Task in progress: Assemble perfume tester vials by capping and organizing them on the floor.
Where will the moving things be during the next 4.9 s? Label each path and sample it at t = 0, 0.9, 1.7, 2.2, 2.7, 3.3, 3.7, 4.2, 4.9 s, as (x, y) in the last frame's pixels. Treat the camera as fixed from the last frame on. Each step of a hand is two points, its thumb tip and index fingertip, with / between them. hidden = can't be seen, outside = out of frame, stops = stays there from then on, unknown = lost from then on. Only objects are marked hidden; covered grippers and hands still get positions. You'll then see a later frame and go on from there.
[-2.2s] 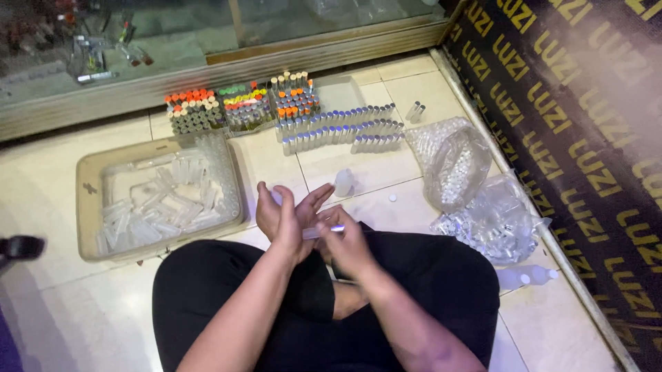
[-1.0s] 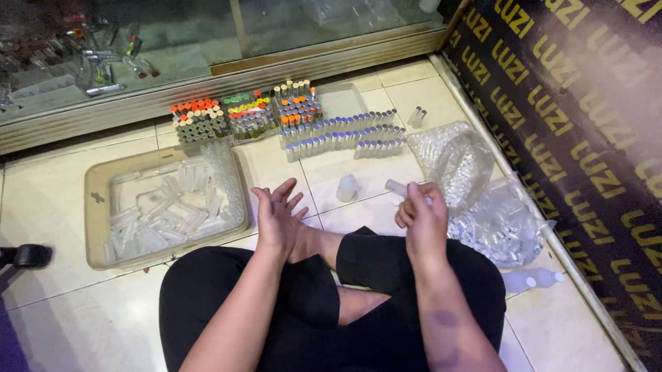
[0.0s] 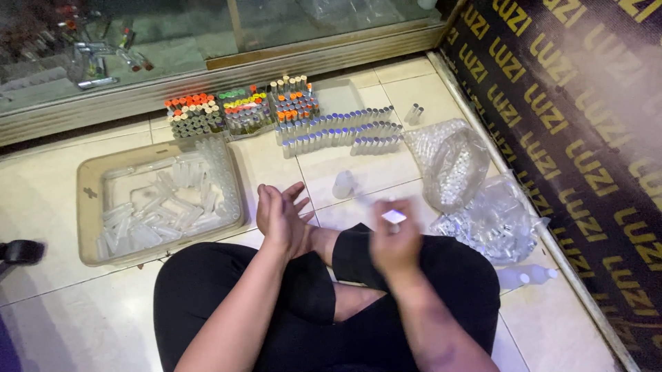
frosted glass vial: (372, 206) (364, 210) (373, 197) (381, 196) (387, 193) (323, 236) (380, 200) (368, 207) (334, 243)
silver vial cap: (394, 217) (385, 219) hidden hidden (411, 201) (336, 237) (404, 210) (391, 212) (351, 234)
left hand: (260, 184)/(301, 177) (259, 186)/(296, 183) (261, 190)/(303, 183) (260, 191)/(303, 185) (262, 190)/(272, 184) (268, 191)/(316, 188) (260, 191)/(301, 188) (262, 189)/(308, 187) (265, 188)/(315, 187)
right hand: (376, 207)/(380, 214) (370, 210)/(374, 212) (381, 191)/(390, 200) (391, 190)/(395, 199) (397, 188)/(401, 194) (341, 226)/(343, 228) (390, 199)/(391, 203) (376, 204)/(381, 206) (336, 240)/(337, 240)

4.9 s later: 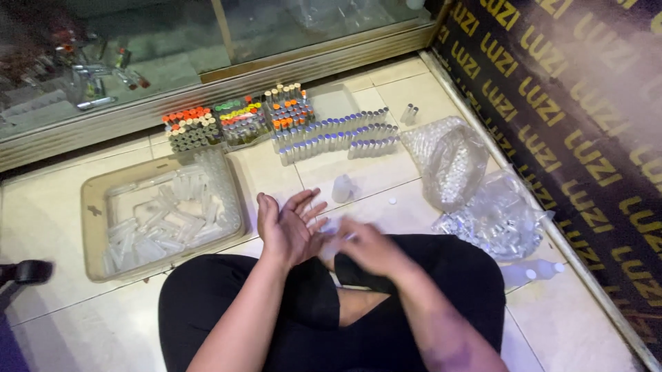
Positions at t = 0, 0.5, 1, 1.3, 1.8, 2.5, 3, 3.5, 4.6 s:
frosted glass vial: (332, 246) (343, 221) (357, 216) (313, 250) (321, 268) (391, 185) (406, 181) (399, 183) (321, 228)
silver vial cap: (349, 237) (369, 215) (379, 210) (334, 240) (335, 252) (419, 195) (432, 193) (425, 194) (339, 231)
left hand: (261, 194)/(311, 191) (269, 195)/(312, 190) (254, 193)/(300, 187) (269, 193)/(318, 192) (279, 201)/(323, 206) (253, 193)/(297, 191) (251, 192)/(291, 193) (250, 192)/(289, 191) (296, 197)/(263, 196)
right hand: (334, 243)/(335, 243) (355, 214)/(355, 215) (365, 218)/(363, 215) (315, 243)/(322, 247) (318, 258)/(323, 257) (405, 186)/(404, 183) (419, 184)/(418, 180) (413, 184)/(412, 183) (326, 232)/(331, 226)

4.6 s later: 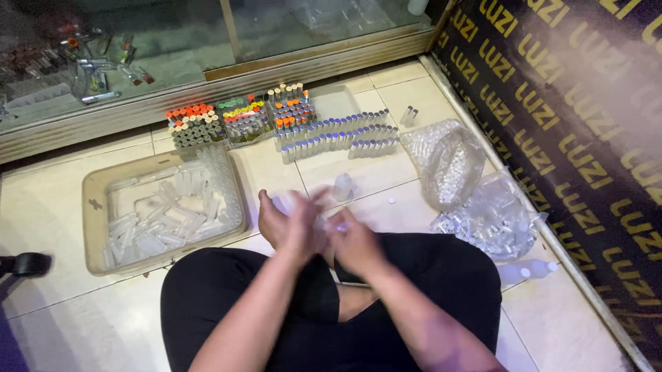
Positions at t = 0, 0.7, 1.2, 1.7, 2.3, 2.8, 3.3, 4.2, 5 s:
frosted glass vial: (323, 224) (364, 200) (356, 209) (323, 256) (314, 239) (344, 218) (361, 208) (357, 213) (406, 183)
silver vial cap: (340, 227) (388, 199) (381, 212) (358, 223) (335, 234) (360, 223) (386, 210) (375, 223) (429, 196)
left hand: (298, 193)/(265, 192) (270, 189)/(310, 193) (268, 188)/(316, 191) (270, 191)/(326, 197) (273, 194)/(329, 193) (275, 189)/(318, 190) (260, 195)/(291, 193) (264, 194)/(303, 196) (259, 197)/(292, 197)
right hand: (327, 228)/(332, 223) (371, 195)/(370, 194) (370, 208)/(372, 203) (323, 245)/(325, 247) (319, 226)/(321, 229) (355, 205)/(361, 210) (368, 202)/(371, 207) (363, 217)/(364, 220) (413, 184)/(416, 181)

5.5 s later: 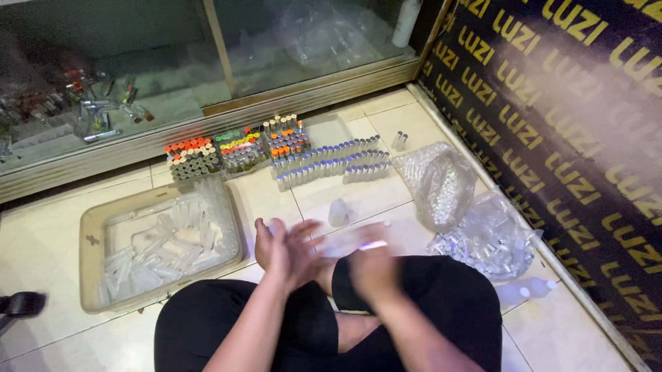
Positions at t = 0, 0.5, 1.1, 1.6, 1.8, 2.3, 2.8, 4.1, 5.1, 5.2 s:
frosted glass vial: (341, 248) (310, 268) (361, 228) (377, 212) (321, 250) (340, 239) (350, 228) (328, 259) (323, 275) (347, 242)
silver vial cap: (372, 245) (330, 264) (383, 235) (401, 221) (342, 253) (357, 243) (374, 232) (349, 245) (371, 240) (374, 240)
left hand: (274, 218)/(314, 220) (284, 214)/(336, 226) (239, 211)/(279, 207) (249, 215)/(285, 212) (264, 214)/(279, 214) (263, 212)/(299, 214) (247, 218)/(304, 210) (271, 225)/(324, 218) (266, 218)/(329, 218) (248, 217)/(306, 209)
right hand: (353, 248)/(354, 249) (310, 256)/(314, 261) (370, 228)/(364, 229) (389, 211)/(387, 209) (332, 252)/(329, 248) (351, 232)/(348, 231) (355, 226)/(356, 226) (327, 245)/(333, 250) (326, 267)/(328, 264) (354, 237)/(361, 241)

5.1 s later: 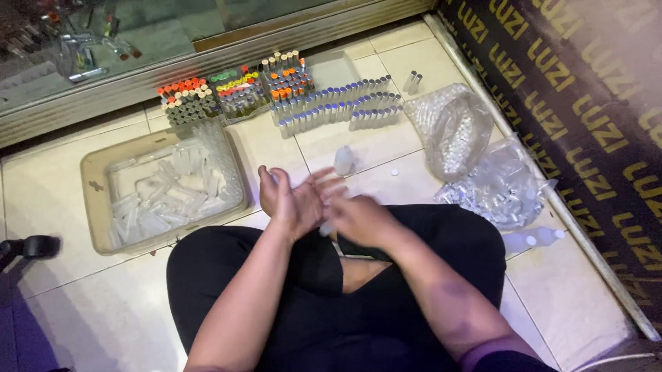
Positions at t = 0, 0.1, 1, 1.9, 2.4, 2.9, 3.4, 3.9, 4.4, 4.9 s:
frosted glass vial: (328, 226) (353, 194) (337, 196) (332, 195) (334, 200) (324, 186) (322, 184) (319, 180) (332, 190) (358, 205)
silver vial cap: (378, 192) (381, 191) (352, 192) (345, 191) (353, 192) (365, 184) (357, 199) (379, 225) (465, 233) (542, 222)
left hand: (268, 169)/(334, 169) (249, 168)/(310, 160) (342, 199)/(342, 187) (328, 189)/(332, 199) (332, 192)/(336, 207) (319, 183)/(329, 190) (324, 189)/(322, 182) (324, 189)/(321, 174) (336, 198)/(334, 183) (359, 214)/(361, 200)
right hand: (331, 218)/(333, 216) (360, 188)/(368, 192) (350, 183)/(346, 188) (349, 188)/(350, 173) (345, 191)/(343, 187) (355, 186)/(356, 187) (354, 199)/(354, 203) (376, 218)/(382, 220) (448, 230)/(452, 224) (535, 224)/(534, 217)

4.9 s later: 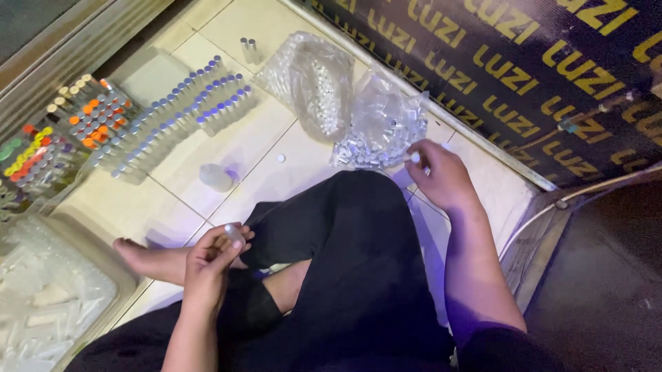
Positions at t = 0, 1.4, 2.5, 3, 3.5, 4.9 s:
frosted glass vial: (235, 236) (224, 229) (289, 180) (229, 223) (213, 228) (212, 236)
silver vial cap: hidden hidden hidden (239, 201) (230, 206) (227, 223)
left hand: (240, 245)/(237, 228) (232, 235)/(228, 219) (299, 183)/(296, 171) (239, 224)/(233, 211) (222, 230)/(218, 217) (228, 234)/(221, 220)
right hand: (410, 163)/(408, 155) (329, 160)/(327, 153) (385, 126)/(397, 130) (248, 195)/(237, 192) (237, 204)/(227, 196) (231, 225)/(224, 215)

